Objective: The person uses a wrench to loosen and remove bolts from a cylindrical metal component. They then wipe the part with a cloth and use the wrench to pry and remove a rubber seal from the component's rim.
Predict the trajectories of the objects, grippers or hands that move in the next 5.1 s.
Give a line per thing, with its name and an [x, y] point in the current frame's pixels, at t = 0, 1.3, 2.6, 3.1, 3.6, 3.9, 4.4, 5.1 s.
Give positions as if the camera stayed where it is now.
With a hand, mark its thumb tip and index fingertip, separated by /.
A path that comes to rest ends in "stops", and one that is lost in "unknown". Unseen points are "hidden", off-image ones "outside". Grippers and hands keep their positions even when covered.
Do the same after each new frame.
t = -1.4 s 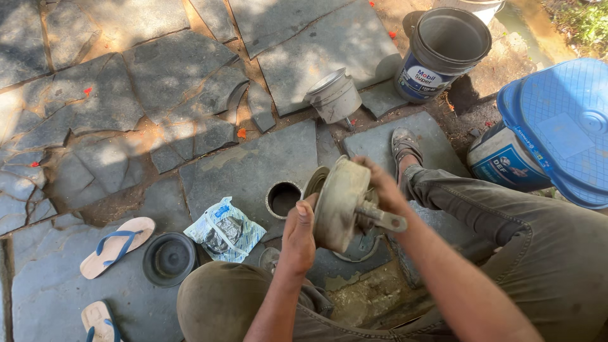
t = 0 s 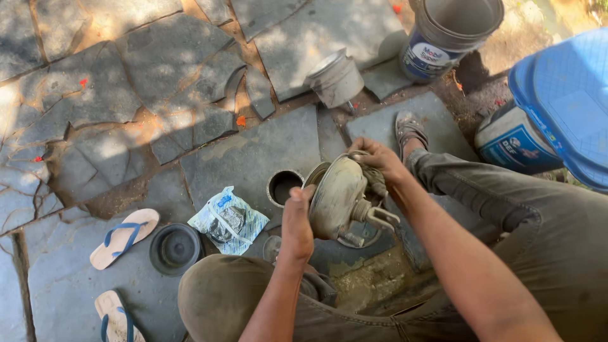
round metal brake chamber housing with spring and pushrod: [337, 199] [330, 199] [344, 177] [351, 177] [348, 184] [339, 211] [324, 219] [309, 200]
dirty olive cloth rag: [374, 182] [343, 246] stops
left hand: [297, 195]/[309, 206] [247, 190]/[295, 187] [296, 170]/[313, 167] [278, 174]/[309, 163] [288, 174]/[323, 171] [285, 177]/[329, 167] [268, 184]/[311, 149] [269, 178]/[279, 155]
right hand: [352, 159]/[351, 155] [382, 157]/[346, 167] [411, 133]/[360, 145] [400, 140]/[370, 146] [391, 165]/[375, 158] [371, 239]/[358, 218] [353, 287]/[366, 189] [347, 239]/[339, 168]

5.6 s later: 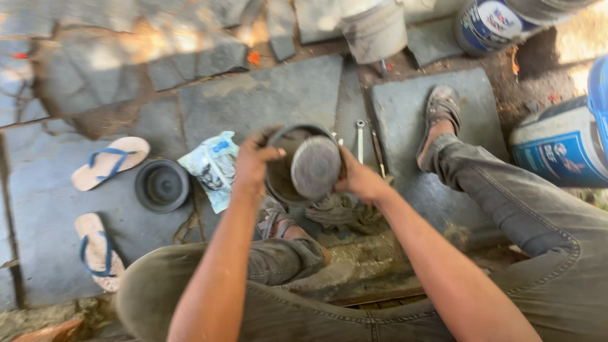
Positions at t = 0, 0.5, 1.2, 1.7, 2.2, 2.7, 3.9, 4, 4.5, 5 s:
flat dark metal blade tool: hidden [402, 223] [384, 132] hidden hidden hidden [351, 171] [348, 169] [348, 152] [345, 157]
left hand: [280, 153]/[280, 128] [285, 148]/[288, 127] [296, 142]/[294, 132] [291, 142]/[292, 134] [296, 144]/[294, 135] stops
right hand: [332, 189]/[329, 143] [384, 180]/[394, 176] [396, 144]/[395, 130] [349, 151]/[326, 129] [353, 156]/[350, 145] [352, 164]/[353, 155] [356, 167]/[355, 173] [346, 167]/[345, 178] [350, 151]/[357, 155] [343, 157]/[349, 164]

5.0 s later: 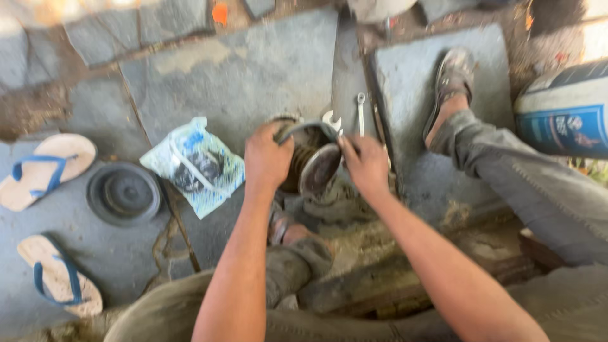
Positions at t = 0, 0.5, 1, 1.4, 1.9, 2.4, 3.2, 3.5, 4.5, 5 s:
flat dark metal blade tool: [342, 139] [340, 143] [336, 127] [341, 137] [327, 123] [331, 130] [327, 129] [317, 123] [332, 123] [314, 124]
right hand: [341, 141]/[346, 146] [342, 145]/[345, 147] [342, 131]/[348, 133] [343, 136]/[346, 137] [335, 123]/[340, 123] [337, 131]/[344, 130] [333, 130]/[337, 128] [326, 125]/[333, 123] [334, 121]/[342, 118] [320, 126]/[330, 127]

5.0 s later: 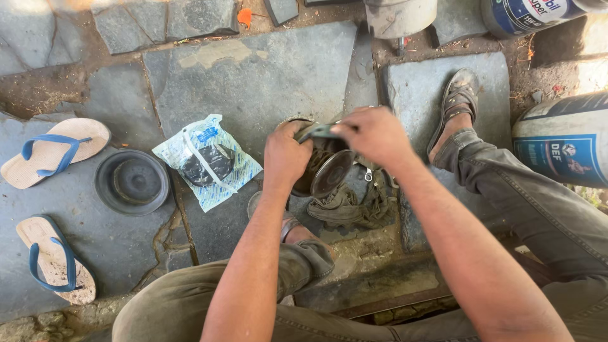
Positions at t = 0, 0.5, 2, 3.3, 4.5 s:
round metal brake chamber housing with spring and pushrod: [321, 160] [323, 157] [322, 151] [320, 138] [321, 138]
flat dark metal blade tool: [331, 130] [350, 125] hidden [346, 117] [350, 116]
left hand: [309, 136]/[310, 123] [310, 140]/[309, 120] [299, 141]/[294, 121] [314, 116]/[320, 98] [314, 116]/[321, 98]
right hand: [337, 132]/[346, 134] [346, 127]/[359, 121] [362, 134]/[356, 138] [350, 124]/[352, 119] [354, 119]/[359, 114]

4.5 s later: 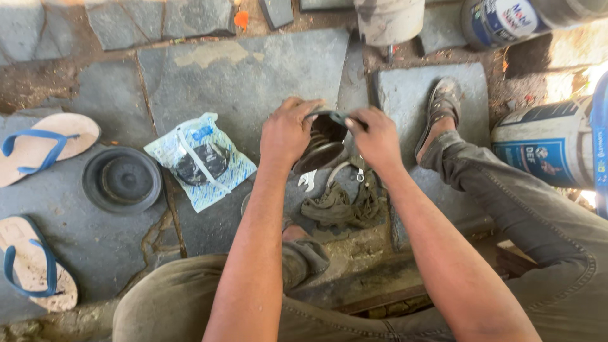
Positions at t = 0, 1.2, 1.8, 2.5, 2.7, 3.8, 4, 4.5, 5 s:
round metal brake chamber housing with spring and pushrod: [319, 141] [320, 143] [316, 142] [317, 140] [316, 139] [316, 140] [315, 139] [308, 138] [307, 132]
left hand: [313, 119]/[320, 103] [312, 116]/[319, 100] [311, 117]/[319, 100] [306, 117]/[318, 100] [307, 116]/[318, 100] [306, 116]/[318, 100] [306, 116]/[317, 99] [297, 121]/[296, 94] [277, 138]/[262, 125]

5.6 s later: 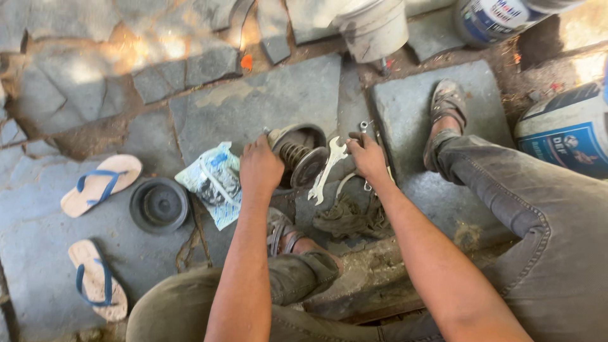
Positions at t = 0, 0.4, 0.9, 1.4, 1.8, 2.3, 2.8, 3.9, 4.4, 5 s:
flat dark metal blade tool: hidden hidden [331, 145] [328, 149] [326, 147] [325, 144] [325, 143] [327, 144] [321, 137] [317, 137]
left hand: [271, 154]/[265, 140] [296, 131]/[288, 123] [291, 125]/[288, 126] stops
right hand: [350, 141]/[351, 135] [344, 141]/[359, 129] [334, 149]/[337, 144] [332, 152]/[335, 145] [326, 148]/[329, 142] [326, 145]/[330, 140] [329, 145]/[331, 140] [328, 142]/[332, 138] [326, 138]/[329, 134] [320, 138]/[325, 135]

